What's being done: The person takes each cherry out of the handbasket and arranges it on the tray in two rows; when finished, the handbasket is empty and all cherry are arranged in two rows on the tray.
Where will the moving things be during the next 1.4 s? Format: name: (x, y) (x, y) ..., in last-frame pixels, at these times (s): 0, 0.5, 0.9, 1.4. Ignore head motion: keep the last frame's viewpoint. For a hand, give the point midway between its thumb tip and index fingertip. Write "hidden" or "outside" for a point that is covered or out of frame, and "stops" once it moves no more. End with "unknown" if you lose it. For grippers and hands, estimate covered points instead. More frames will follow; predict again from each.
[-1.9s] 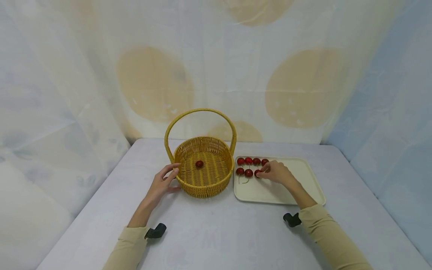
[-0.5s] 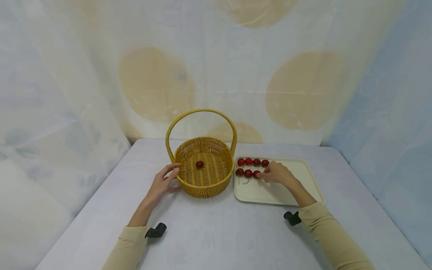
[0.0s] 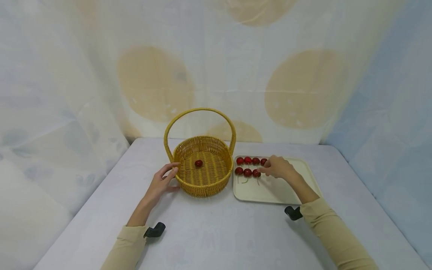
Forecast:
right hand: (262, 173) (247, 164) (231, 162) (218, 163)

